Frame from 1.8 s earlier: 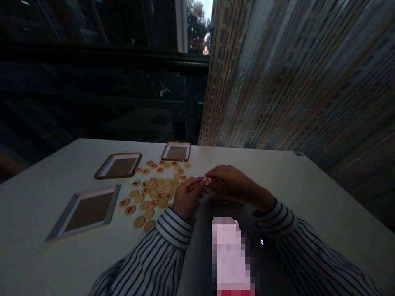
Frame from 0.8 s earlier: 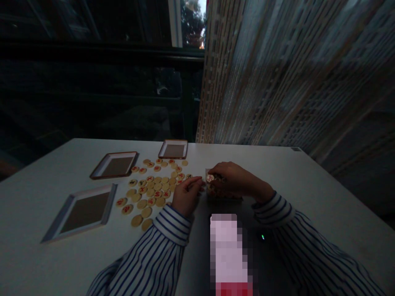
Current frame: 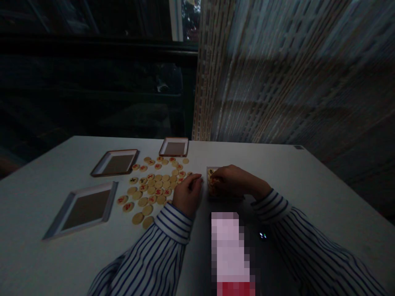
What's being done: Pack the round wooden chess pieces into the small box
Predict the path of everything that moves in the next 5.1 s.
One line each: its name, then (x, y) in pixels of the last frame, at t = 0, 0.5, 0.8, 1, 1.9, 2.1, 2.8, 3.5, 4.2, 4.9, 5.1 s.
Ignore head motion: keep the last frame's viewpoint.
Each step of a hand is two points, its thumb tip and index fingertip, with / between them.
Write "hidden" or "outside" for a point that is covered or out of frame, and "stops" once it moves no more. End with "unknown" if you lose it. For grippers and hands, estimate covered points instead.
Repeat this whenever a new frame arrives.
left hand: (201, 180)/(202, 177) (202, 181)/(202, 176) (201, 180)/(202, 176) (201, 180)/(202, 176) (201, 181)/(202, 177) (201, 181)/(202, 177) (200, 181)/(201, 176) (212, 196)/(214, 193) (198, 184)/(200, 178) (160, 157)/(161, 155) (155, 161)/(156, 159)
right hand: (217, 182)/(214, 181) (218, 183)/(217, 184) (216, 184)/(217, 186) (216, 185)/(217, 187) (216, 185)/(216, 187) (217, 185)/(217, 188) (225, 168)/(222, 169) (239, 192)/(234, 187) stops

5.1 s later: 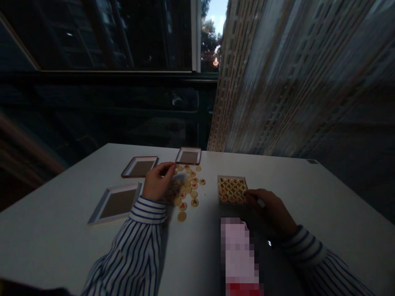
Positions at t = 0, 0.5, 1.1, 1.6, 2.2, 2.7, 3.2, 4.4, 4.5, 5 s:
round wooden chess piece with red character: hidden hidden (194, 173) (193, 173) (194, 173) (194, 168) (196, 167) (218, 173) (221, 173) (227, 175)
left hand: (175, 167)/(175, 166) (179, 176)/(181, 170) (180, 179)/(184, 174) (181, 179)/(185, 174) (181, 179)/(184, 173) (181, 179)/(184, 172) (181, 178)/(185, 172) (188, 179)/(189, 173) (189, 179)/(190, 174) (197, 179)/(196, 173)
right hand: (250, 198)/(245, 196) (215, 176)/(212, 174) (195, 174)/(198, 175) (193, 176)/(195, 176) (194, 175)/(196, 176) (194, 171)/(196, 169) (197, 170)/(197, 166) (221, 178)/(217, 170) (223, 178)/(220, 170) (228, 179)/(224, 173)

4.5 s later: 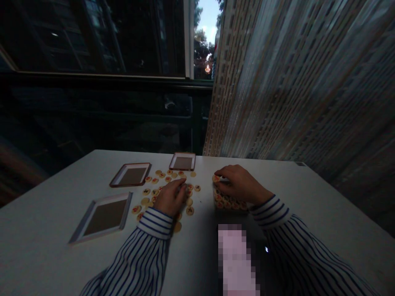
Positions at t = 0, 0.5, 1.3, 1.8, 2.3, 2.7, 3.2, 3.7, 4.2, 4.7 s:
round wooden chess piece with red character: (216, 178) (222, 181) (224, 180) (223, 182) (223, 180) (223, 181) (226, 187) (226, 193) hidden hidden
left hand: (184, 186)/(185, 181) (192, 185)/(191, 179) (222, 179)/(222, 180) (223, 180)/(222, 182) (222, 179)/(222, 180) (223, 180)/(222, 182) (214, 181)/(214, 181) (215, 190)/(215, 184) (215, 192)/(216, 185) (215, 193)/(216, 185)
right hand: (219, 184)/(215, 176) (224, 184)/(220, 178) (225, 184)/(222, 178) (225, 181)/(222, 180) (225, 184)/(220, 179) (225, 185)/(221, 180) (229, 190)/(225, 188) (233, 196)/(230, 196) stops

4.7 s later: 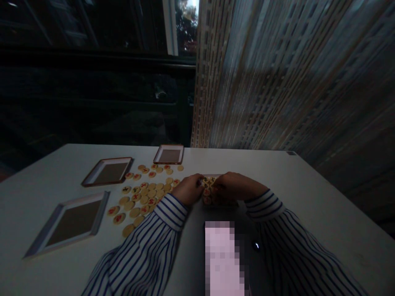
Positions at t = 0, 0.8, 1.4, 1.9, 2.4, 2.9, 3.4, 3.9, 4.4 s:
left hand: (203, 187)/(204, 178) (203, 188)/(205, 179) (203, 188)/(205, 179) (209, 193)/(206, 177) (212, 199)/(207, 176) (214, 200)/(209, 178) (208, 191)/(208, 179) (205, 189)/(207, 190) (205, 189)/(207, 190)

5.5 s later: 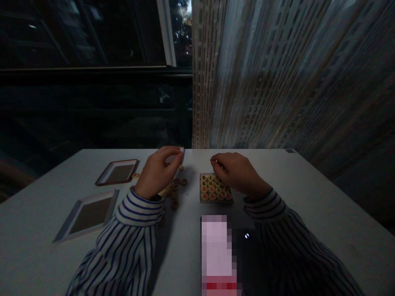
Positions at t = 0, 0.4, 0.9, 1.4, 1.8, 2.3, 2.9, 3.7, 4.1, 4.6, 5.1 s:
round wooden chess piece with red character: hidden hidden hidden hidden hidden hidden (146, 205) (149, 205) (148, 204) (129, 192) (117, 190)
left hand: (182, 156)/(183, 155) (171, 171)/(172, 167) (147, 182)/(149, 178) (133, 184)/(137, 180) (119, 185)/(124, 181) (131, 194)/(134, 189) (149, 209)/(148, 200) (151, 208)/(151, 201) (149, 206)/(150, 200) (131, 194)/(126, 189) (119, 192)/(114, 187)
right hand: (215, 164)/(211, 162) (212, 166)/(208, 166) (210, 166)/(207, 164) (207, 171)/(206, 169) (196, 176)/(195, 174) (167, 188)/(168, 186) (157, 201)/(159, 203) (160, 202)/(159, 202) (160, 201)/(160, 201) (162, 197)/(160, 195) (165, 190)/(162, 190)

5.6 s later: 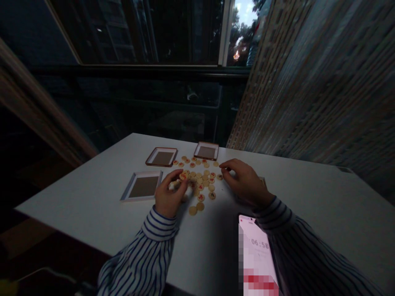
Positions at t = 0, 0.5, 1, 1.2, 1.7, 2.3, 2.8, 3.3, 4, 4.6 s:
round wooden chess piece with red character: (184, 175) (218, 184) (238, 176) (243, 171) (245, 179) (247, 182) (246, 181) (244, 179) (244, 180) (245, 183)
left hand: (186, 180)/(182, 171) (220, 189)/(218, 177) (244, 180)/(238, 172) (248, 176)/(242, 169) (247, 185)/(243, 177) (252, 189)/(245, 180) (246, 184)/(242, 180) (242, 181)/(239, 176) (243, 180)/(241, 179) (243, 181)/(241, 179)
right hand: (224, 170)/(220, 168) (244, 171)/(239, 167) (257, 168)/(251, 164) (258, 171)/(252, 167) (254, 179)/(246, 177) (254, 181)/(247, 179) (253, 181)/(246, 180) (252, 180)/(246, 178) (249, 180)/(243, 178) (250, 182)/(242, 180)

